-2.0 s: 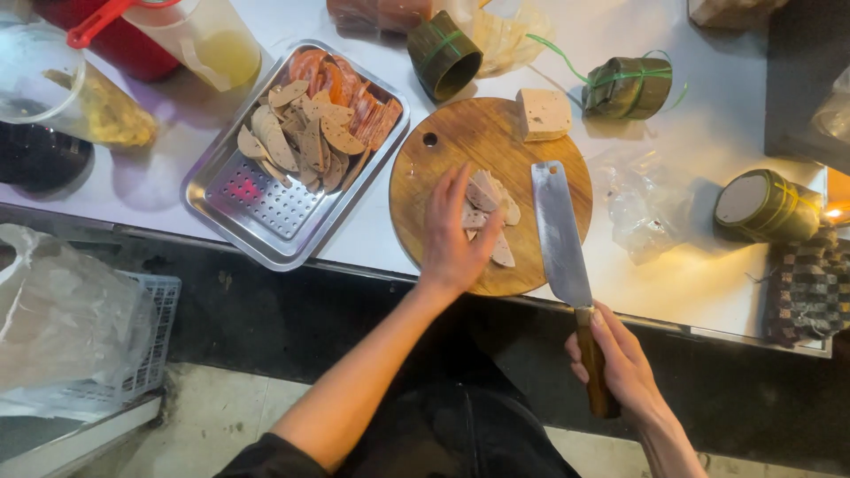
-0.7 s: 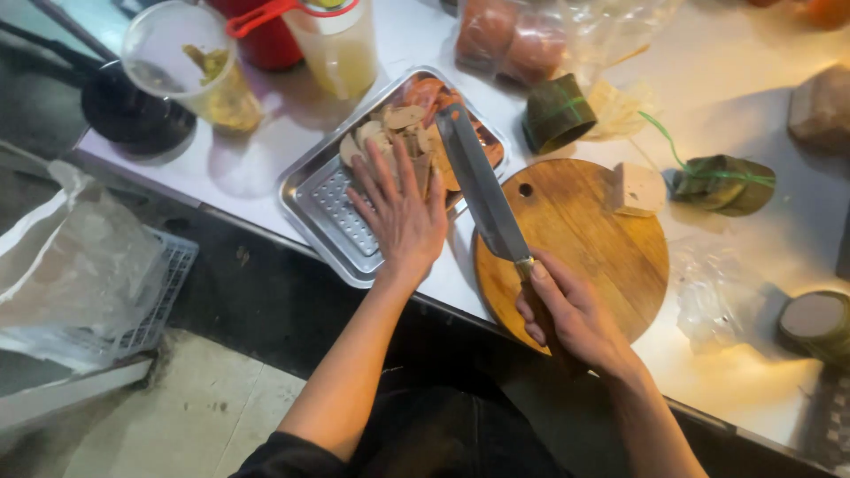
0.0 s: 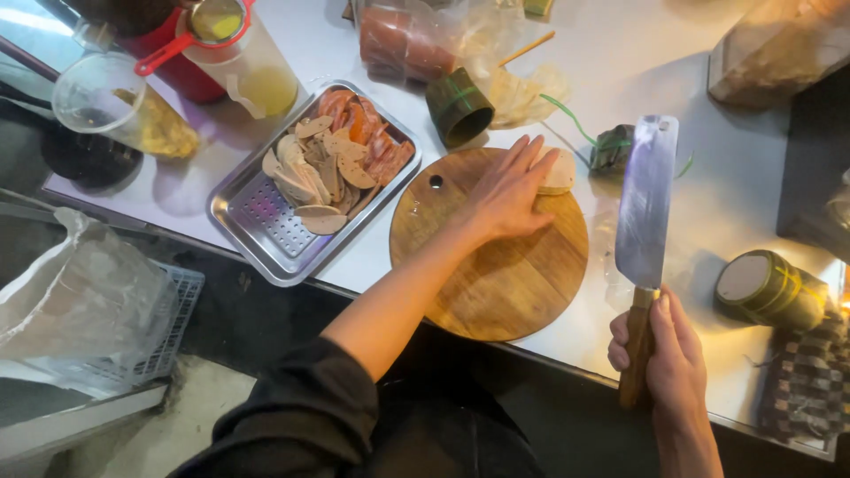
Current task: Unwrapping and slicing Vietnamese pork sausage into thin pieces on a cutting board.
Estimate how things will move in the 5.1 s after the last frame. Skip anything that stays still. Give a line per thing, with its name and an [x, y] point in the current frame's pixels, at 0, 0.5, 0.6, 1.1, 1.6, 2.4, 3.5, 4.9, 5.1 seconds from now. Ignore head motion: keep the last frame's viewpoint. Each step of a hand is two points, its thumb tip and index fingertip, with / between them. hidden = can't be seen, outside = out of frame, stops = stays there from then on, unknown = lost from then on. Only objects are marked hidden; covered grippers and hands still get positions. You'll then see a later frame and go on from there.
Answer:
cleaver knife with wooden handle: [643, 255] [635, 306] [602, 302] [513, 307] [516, 325] [506, 311] [512, 329] [506, 323] [511, 330]
pale pork sausage block: [554, 171] [549, 233] [516, 258] [483, 265] [485, 262] [482, 264] stops
left hand: [554, 210]/[554, 145] [545, 272]/[565, 204] [516, 295]/[526, 228] [482, 291]/[481, 257] [481, 285]/[483, 256] [481, 288]/[481, 255] [477, 292]/[473, 261] [475, 287]/[468, 263] [474, 289]/[467, 266]
right hand: [664, 299]/[633, 276] [659, 347]/[636, 321] [624, 343]/[607, 313] [517, 362]/[536, 321] [521, 379]/[537, 341] [521, 358]/[532, 321] [521, 387]/[535, 346] [515, 376]/[527, 340] [522, 388]/[534, 349]

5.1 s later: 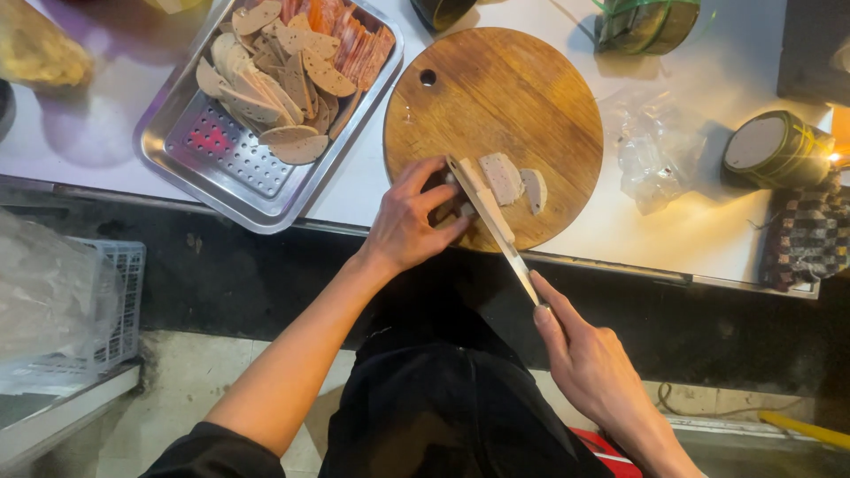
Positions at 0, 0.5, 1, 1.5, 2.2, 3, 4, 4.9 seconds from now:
cleaver knife with wooden handle: [513, 255] [502, 227] [489, 222] [509, 253] [503, 240] [500, 237] [493, 232] [499, 221]
pale pork sausage block: [469, 197] [464, 194] [462, 191] [468, 198] [462, 195] [456, 193] stops
left hand: [466, 218]/[455, 194] [465, 221]/[459, 191] [462, 225]/[457, 192] [461, 224]/[453, 192] [459, 225]/[451, 191] [456, 225]/[446, 186] [458, 226]/[446, 186] [456, 234]/[446, 190]
right hand: [537, 311]/[538, 270] [533, 272]/[527, 239] [516, 265]/[516, 232] [533, 302]/[534, 267] [529, 283]/[527, 251] [531, 281]/[522, 248] [528, 275]/[516, 252] [537, 260]/[527, 275]

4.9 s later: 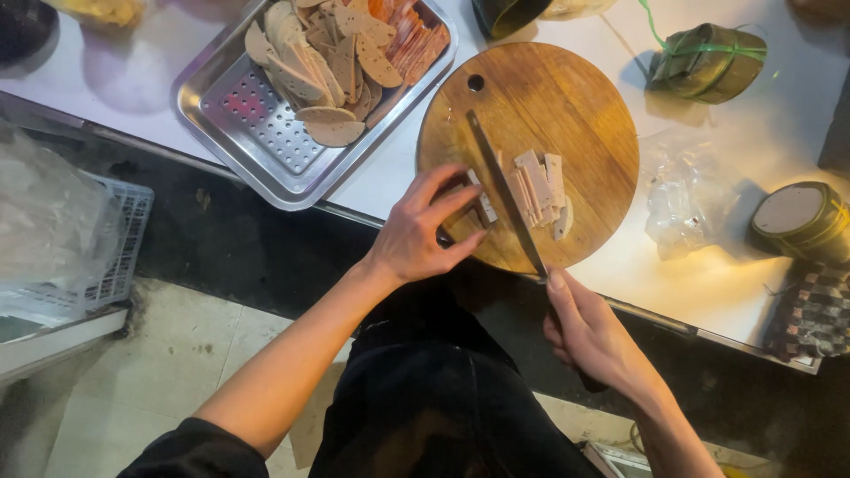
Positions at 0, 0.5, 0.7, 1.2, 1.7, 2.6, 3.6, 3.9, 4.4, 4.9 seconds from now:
cleaver knife with wooden handle: [522, 231] [515, 238] [515, 242] [508, 239] [547, 216] [547, 293] [523, 244] [380, 148] [411, 143] [452, 175]
pale pork sausage block: [481, 198] [483, 203] [483, 204] [484, 196] [487, 196] [550, 184] [497, 154] [333, 27] [303, 3] hidden
left hand: [479, 237]/[477, 191] [479, 236]/[474, 193] [477, 235]/[472, 192] [475, 236]/[469, 195] [491, 223]/[483, 178] [523, 191]/[533, 182] [519, 167]/[516, 122] [360, 56]/[344, 4] [343, 29]/outside [380, 23]/outside
right hand: [555, 277]/[541, 290] [543, 283]/[526, 266] [546, 292]/[527, 306] [532, 282]/[521, 266] [564, 267]/[534, 270] [550, 361]/[566, 295] [536, 278]/[506, 275] [418, 182]/[406, 206] [463, 178]/[448, 221] [491, 216]/[470, 250]

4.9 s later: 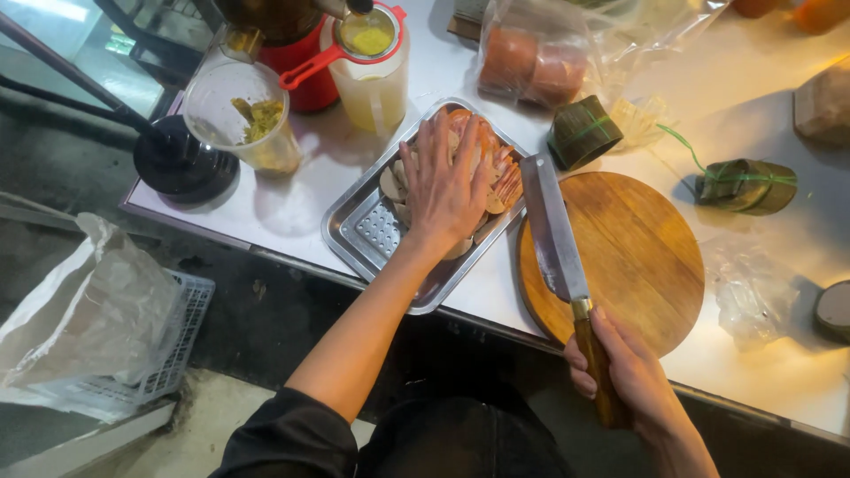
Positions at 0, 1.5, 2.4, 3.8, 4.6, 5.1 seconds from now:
cleaver knife with wooden handle: [570, 279] [786, 318] [798, 325] stops
banana leaf wrapper with green string: [746, 186] [705, 201] [644, 254] [578, 217] [226, 289] [283, 264]
white plastic bag: [90, 308] [90, 308] [90, 308] [90, 308] [117, 370] [211, 304]
left hand: [485, 165]/[470, 116] [696, 227]/[705, 166] [637, 275]/[612, 212] [504, 207]/[515, 170] [166, 338]/[169, 334] [248, 338]/[239, 326]
right hand: [597, 308]/[580, 338] [748, 343]/[779, 317] [635, 257]/[647, 244] [593, 211]/[578, 185] [226, 269]/[214, 277] [282, 246]/[277, 258]

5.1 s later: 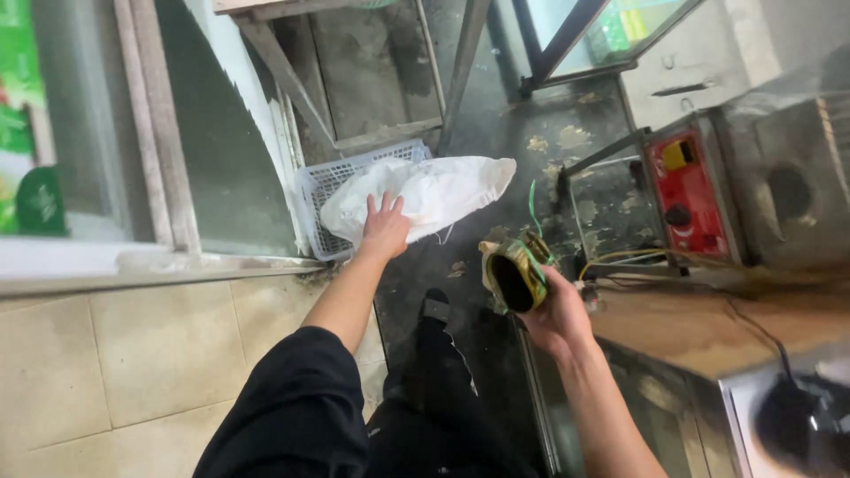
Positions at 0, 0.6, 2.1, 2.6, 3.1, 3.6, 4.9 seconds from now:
banana leaf wrapper with green string: [518, 272] [434, 222] hidden hidden hidden hidden hidden
white plastic bag: [414, 195] [610, 460] stops
left hand: [398, 243]/[402, 227] [387, 235]/[394, 179] outside outside outside outside outside
right hand: [539, 267]/[520, 264] [451, 219]/[436, 219] outside outside outside outside outside

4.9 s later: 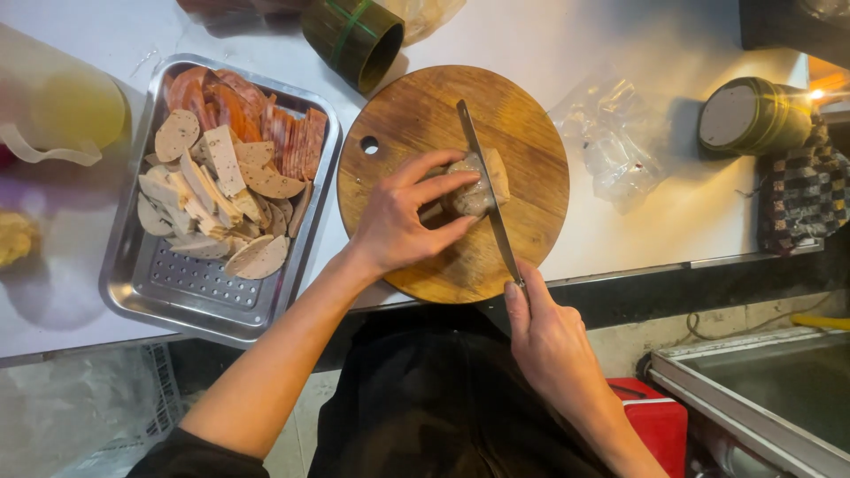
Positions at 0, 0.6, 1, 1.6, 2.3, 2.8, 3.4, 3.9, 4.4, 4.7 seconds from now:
cleaver knife with wooden handle: [502, 239] [519, 196] [530, 222] [501, 251] [482, 241] [497, 193] [563, 179] [539, 238] [476, 293] [478, 305]
pork sausage roll: [473, 183] [472, 189] [472, 193] [453, 201] [450, 189] [441, 202] [458, 206] [431, 234] [423, 232] [422, 236]
thick sausage slab: [497, 175] [537, 146] stops
thick sausage slab: hidden hidden hidden hidden [476, 180] [494, 144] [492, 103] stops
left hand: [469, 221]/[474, 176] [534, 175]/[533, 148] [465, 218]/[460, 166] [460, 232]/[462, 187] [456, 230]/[455, 188] [454, 240]/[453, 197] [484, 183]/[466, 108] [449, 259]/[420, 197] [430, 249]/[422, 219] [425, 247]/[417, 222]
right hand: [510, 289]/[516, 262] [527, 216]/[516, 237] [538, 280]/[543, 245] [509, 294]/[519, 258] [495, 293]/[502, 268] [513, 229]/[516, 247] [568, 207]/[555, 230] [549, 268]/[523, 231] [497, 327]/[503, 277] [503, 341]/[505, 291]

